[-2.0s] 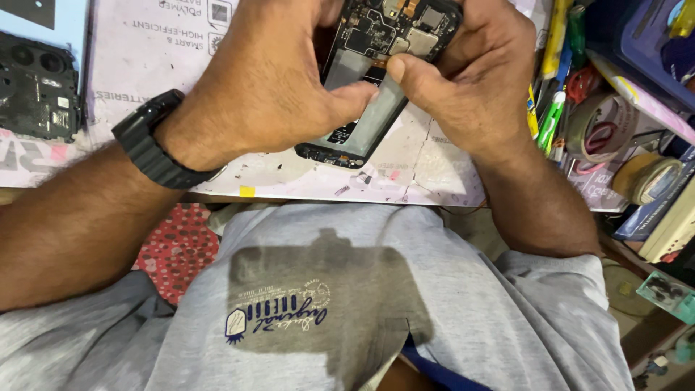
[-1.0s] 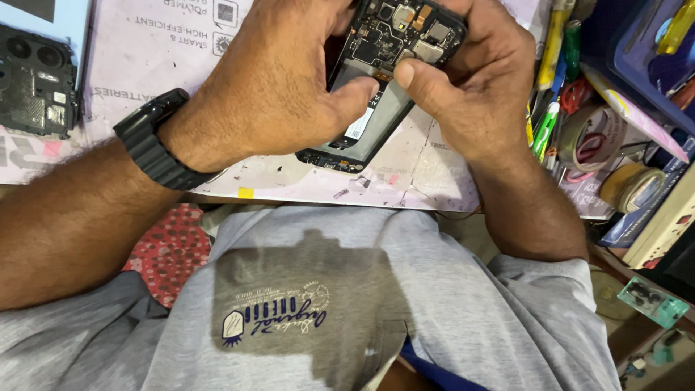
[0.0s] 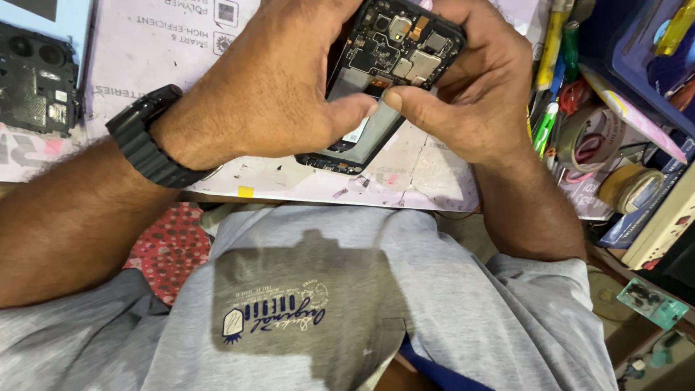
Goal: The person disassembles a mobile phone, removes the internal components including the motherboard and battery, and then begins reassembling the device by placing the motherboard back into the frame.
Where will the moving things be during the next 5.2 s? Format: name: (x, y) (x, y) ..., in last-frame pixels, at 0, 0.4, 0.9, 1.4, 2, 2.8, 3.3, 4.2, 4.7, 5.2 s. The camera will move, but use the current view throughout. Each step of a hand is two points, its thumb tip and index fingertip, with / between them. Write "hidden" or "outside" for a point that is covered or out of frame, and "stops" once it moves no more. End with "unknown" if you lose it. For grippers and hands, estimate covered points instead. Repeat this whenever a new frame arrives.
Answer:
left hand: (363, 103)/(382, 11) (366, 100)/(378, 19) (363, 101)/(379, 18) (366, 79)/(375, 27) (363, 83)/(367, 35) (360, 77)/(350, 43) (369, 70)/(388, 18) (377, 73)/(360, 41) (374, 77)/(356, 37) (373, 74)/(374, 32)
right hand: (393, 92)/(415, 30) (396, 85)/(413, 35) (394, 83)/(413, 34) (393, 84)/(409, 33) (391, 84)/(410, 40) (396, 75)/(422, 31) (399, 75)/(432, 17) (401, 85)/(428, 24) (401, 87)/(425, 28) (392, 97)/(424, 30)

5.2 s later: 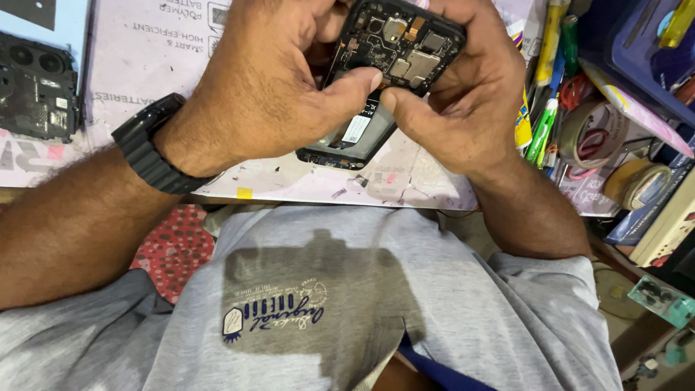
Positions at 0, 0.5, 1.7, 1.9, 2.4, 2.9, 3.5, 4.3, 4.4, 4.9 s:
opened black phone with exposed motherboard: (382, 80) (382, 28) (388, 55) (390, 56) (391, 59) (386, 59) (389, 63) stops
left hand: (368, 73)/(366, 29) (370, 9)/outside (362, 62)/outside (354, 67)/outside (360, 77)/outside (350, 72)/outside (343, 77)/outside (360, 81)/outside (361, 78)/outside (353, 80)/outside
right hand: (387, 94)/(418, 26) (384, 81)/(412, 52) (402, 73)/(431, 71) (404, 73)/(435, 72) (404, 77)/(435, 72) (403, 92)/(428, 77) (398, 83)/(428, 57) (398, 86)/(459, 77) (398, 85)/(459, 78) (401, 83)/(457, 85)

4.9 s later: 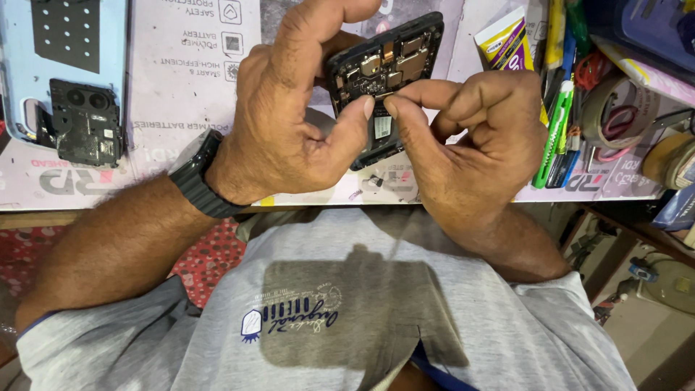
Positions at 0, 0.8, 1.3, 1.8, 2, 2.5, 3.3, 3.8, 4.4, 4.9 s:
opened black phone with exposed motherboard: (383, 90) (380, 92) (376, 95) (377, 94) (373, 92) (373, 97) (370, 98) (368, 100) (365, 98) (365, 88)
left hand: (352, 103)/(339, 11) (358, 99)/(341, 6) (358, 101)/(333, 3) (361, 96)/outside (360, 90)/outside (356, 94)/outside (352, 94)/(329, 16) (342, 89)/(324, 7) (353, 85)/(334, 59) unknown
right hand: (397, 102)/(451, 102) (403, 101)/(477, 58) (385, 93)/(443, 25) (384, 89)/(421, 27) (384, 85)/(420, 22) (382, 90)/(414, 22) (378, 90)/(403, 21) (386, 85)/(404, 17) (371, 118)/(396, 36) (361, 138)/(407, 36)

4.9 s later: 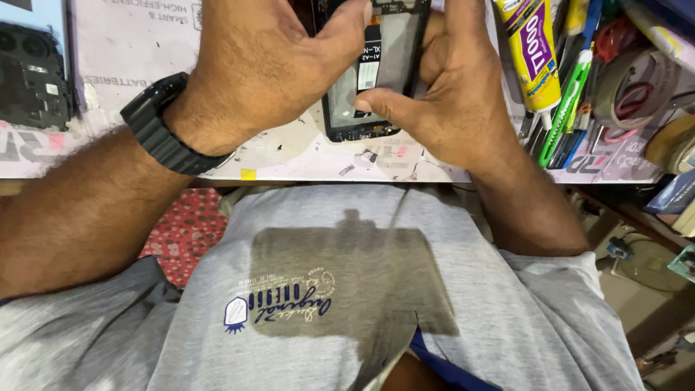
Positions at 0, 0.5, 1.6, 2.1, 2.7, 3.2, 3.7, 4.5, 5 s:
right hand: (361, 98)/outside (359, 79)/outside (372, 50)/(381, 7) (373, 50)/(379, 12) (367, 52)/(373, 20) (376, 45)/(376, 14) (367, 46)/(375, 15) stops

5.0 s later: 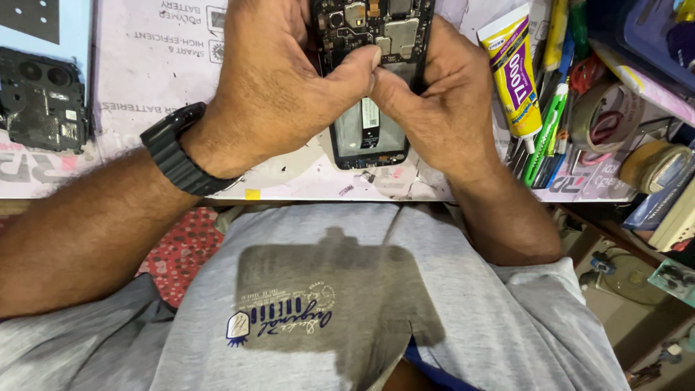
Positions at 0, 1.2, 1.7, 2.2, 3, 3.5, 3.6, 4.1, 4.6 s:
left hand: (370, 50)/(363, 14) (370, 45)/(358, 36) (365, 48)/(360, 24) (364, 53)/(355, 16) (366, 58)/(357, 13) (368, 55)/(356, 13) (364, 55)/(355, 11) (373, 50)/(361, 26) (364, 29)/(360, 14)
right hand: (366, 73)/(375, 46) (364, 98)/(376, 33) (361, 91)/(370, 38) (363, 85)/(371, 50) (363, 82)/(370, 57) (369, 77)/(371, 54) (365, 77)/(371, 54) (370, 70)/(371, 42) (362, 110)/(385, 4)

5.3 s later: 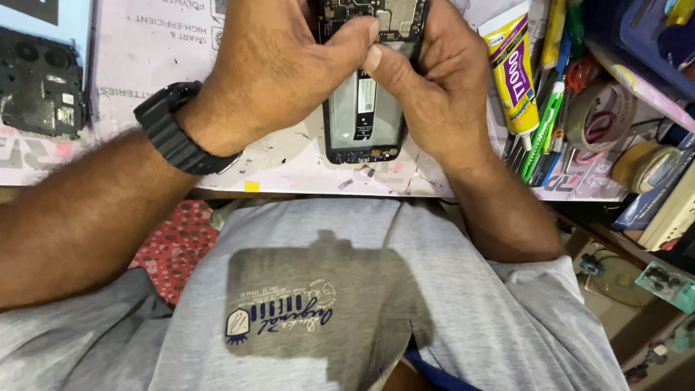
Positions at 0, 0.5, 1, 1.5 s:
opened black phone with exposed motherboard: (370, 51) (416, 51) (401, 56) (396, 43)
left hand: (366, 21)/(357, 16) (399, 102)/(377, 66) (378, 46)/(376, 38) (373, 49)/(374, 21)
right hand: (369, 53)/(375, 30) (457, 6)/(451, 10) (394, 71)/(427, 37) (398, 41)/(420, 4)

